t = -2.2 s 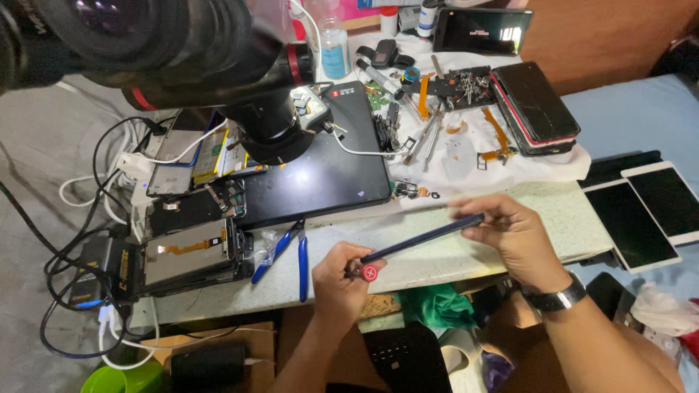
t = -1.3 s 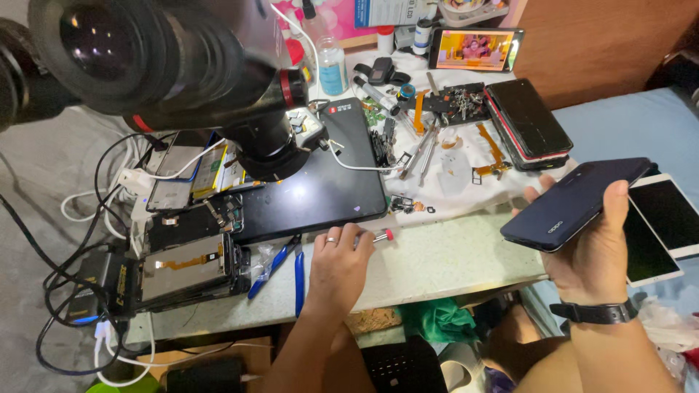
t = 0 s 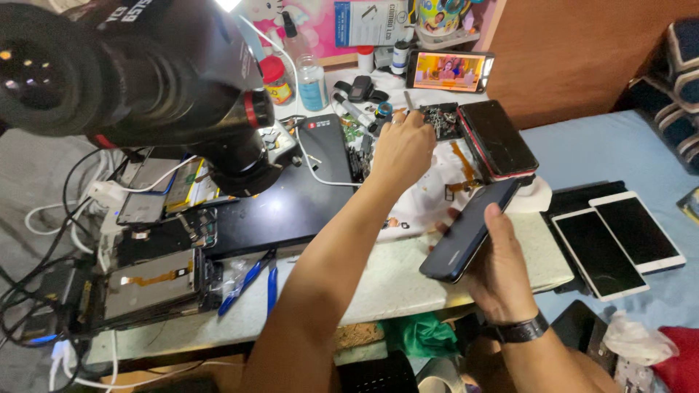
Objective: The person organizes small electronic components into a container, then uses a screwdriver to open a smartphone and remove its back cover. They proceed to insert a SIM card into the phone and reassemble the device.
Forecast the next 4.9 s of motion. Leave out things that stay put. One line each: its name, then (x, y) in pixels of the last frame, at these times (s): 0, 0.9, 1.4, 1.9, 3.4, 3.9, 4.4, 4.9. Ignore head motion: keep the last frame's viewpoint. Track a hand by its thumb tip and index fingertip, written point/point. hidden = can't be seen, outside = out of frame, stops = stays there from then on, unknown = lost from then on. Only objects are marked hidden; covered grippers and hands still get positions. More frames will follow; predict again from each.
dark blue Oppo smartphone: (470, 230) (456, 237) (452, 235) (449, 237) (390, 274) (383, 278) (379, 278) (396, 269)
metal SIM ejector pin: hidden hidden hidden hidden (372, 230) (374, 237) (372, 235) (357, 225)
left hand: (427, 146)/(427, 144) (433, 107)/(431, 106) (435, 100)/(434, 103) (437, 90)/(444, 89) (372, 234)/(370, 229) (373, 240)/(371, 233) (361, 253)/(368, 234) (328, 223)/(332, 209)
right hand: (497, 210)/(474, 204) (480, 209)/(462, 209) (474, 209)/(457, 208) (469, 211)/(454, 212) (378, 260)/(387, 226) (376, 266)/(389, 224) (374, 270)/(391, 225) (385, 259)/(402, 219)

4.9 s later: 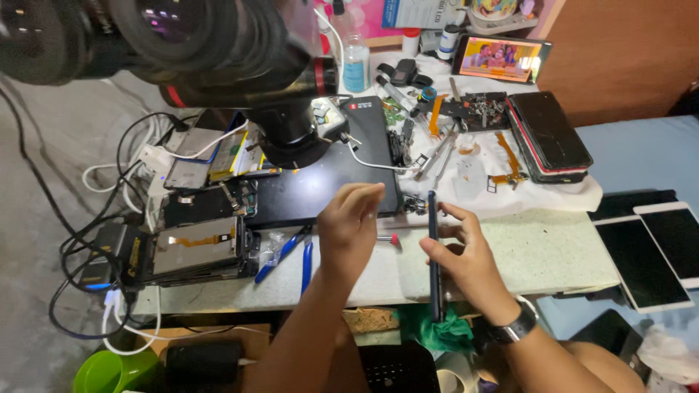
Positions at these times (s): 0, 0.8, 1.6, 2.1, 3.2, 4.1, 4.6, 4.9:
dark blue Oppo smartphone: (435, 257) (457, 249) (438, 264) (439, 266) (438, 267) (448, 268) (463, 263) (462, 251)
metal SIM ejector pin: (398, 209) (376, 196) stops
left hand: (371, 205)/(378, 191) (426, 223)/(424, 210) (402, 253)/(390, 230) (397, 246)/(391, 230) (394, 245)/(398, 230) (387, 245)/(394, 233) (346, 208)/(345, 203) (341, 210)/(348, 203)
right hand: (425, 245)/(442, 207) (430, 249)/(468, 198) (407, 274)/(436, 213) (409, 271)/(442, 214) (409, 273)/(441, 215) (423, 264)/(449, 212) (450, 250)/(450, 208) (483, 219)/(431, 216)

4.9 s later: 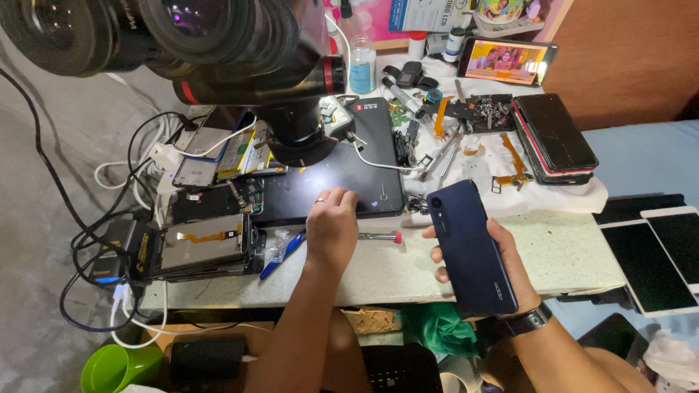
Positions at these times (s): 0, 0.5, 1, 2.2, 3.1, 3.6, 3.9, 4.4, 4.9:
dark blue Oppo smartphone: (471, 249) (473, 243) (473, 237) (442, 254) (432, 262) stops
left hand: (349, 205)/(356, 198) (352, 205)/(361, 188) (460, 286)/(440, 250) (411, 308)/(408, 255) (394, 298)/(405, 261) (398, 292)/(403, 260) (398, 292)/(397, 266) stops
right hand: (493, 217)/(440, 214) (506, 209)/(444, 201) (519, 214)/(457, 197) (500, 227)/(477, 221) (451, 297)/(450, 233) (450, 292)/(448, 234) (453, 292)/(450, 238) (467, 191)/(468, 188) (454, 169)/(453, 166)

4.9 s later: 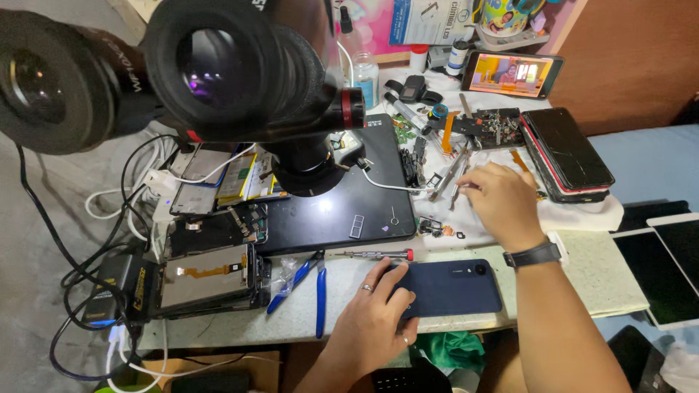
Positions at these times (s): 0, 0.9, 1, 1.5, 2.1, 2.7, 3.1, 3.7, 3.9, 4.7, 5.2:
metal-handled pry blade: (449, 175) (453, 185) (454, 185) (452, 190) (451, 190) (487, 191) (449, 268) (398, 265) (403, 266) (342, 264) (349, 259)
left hand: (412, 323)/(409, 300) (413, 321)/(409, 299) (413, 322)/(410, 298) (414, 322)/(411, 298) (415, 322)/(411, 298) (413, 321)/(409, 297) (418, 286)/(410, 255) (432, 271)/(431, 259) (435, 276)/(433, 263) (376, 261)/(373, 260) (380, 255)/(377, 255)
right hand: (461, 190)/(460, 188) (460, 195)/(446, 192) (458, 194)/(443, 189) (455, 198)/(442, 196) (451, 203)/(439, 199) (470, 184)/(482, 177) (443, 275)/(450, 268) (454, 283)/(453, 275) (456, 286)/(455, 275) (461, 324)/(451, 255) (457, 325)/(452, 252)

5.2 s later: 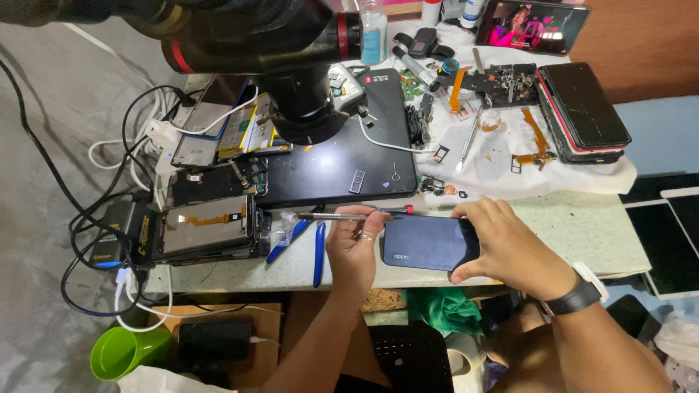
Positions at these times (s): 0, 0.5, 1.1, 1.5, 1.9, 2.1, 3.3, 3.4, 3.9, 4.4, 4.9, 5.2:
dark blue Oppo smartphone: (437, 242) (435, 234) (432, 233) (433, 233) (432, 233) (432, 234) (444, 220) (455, 209) (472, 198) (465, 198) (464, 196) (464, 191)
metal-handled pry blade: (345, 216) (346, 220) (338, 230) (338, 236) (333, 224) (337, 201) (322, 217) (334, 222) (385, 219) (382, 233) (384, 235) (385, 241)
left hand: (377, 214)/(375, 214) (379, 214)/(375, 210) (373, 223)/(366, 216) (370, 228)/(365, 222) (370, 218)/(366, 214) (373, 206)/(367, 205) (358, 207)/(357, 202) (368, 212)/(370, 209) (415, 210)/(412, 212) (418, 221)/(412, 217) (421, 222)/(414, 218) (423, 230)/(416, 226)
right hand: (453, 285)/(452, 214) (451, 266)/(444, 207) (453, 260)/(439, 215) (453, 259)/(452, 217) (453, 259)/(451, 217) (454, 260)/(449, 217) (459, 245)/(471, 201) (457, 234)/(478, 184) (472, 214)/(469, 201) (470, 214)/(463, 205) (472, 215)/(460, 208) (474, 211)/(451, 191)

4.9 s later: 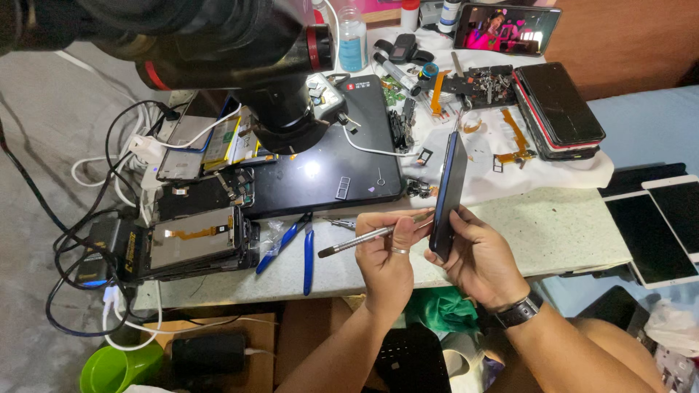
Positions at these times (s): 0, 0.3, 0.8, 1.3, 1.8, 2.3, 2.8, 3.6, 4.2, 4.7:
dark blue Oppo smartphone: (448, 195) (447, 190) (449, 191) (454, 199) (585, 167) (572, 162) (455, 227) (450, 218) (459, 216) (460, 215)
metal-handled pry blade: (369, 236) (370, 242) (373, 251) (381, 263) (446, 170) (444, 152) (442, 136) stops
left hand: (405, 222)/(399, 219) (407, 230)/(400, 226) (410, 238)/(404, 233) (421, 252)/(413, 244) (436, 185)/(432, 178) (452, 141)/(450, 134) (431, 212)/(448, 209) (442, 233)/(445, 206) (456, 186)/(459, 172) (452, 192)/(456, 176)
right hand: (456, 214)/(445, 207) (457, 209)/(435, 191) (457, 212)/(432, 188) (466, 216)/(433, 193) (608, 178)/(540, 153) (578, 178)/(541, 157) (478, 213)/(477, 210) (452, 220)/(480, 161) (446, 228)/(489, 156) (445, 230)/(488, 156)

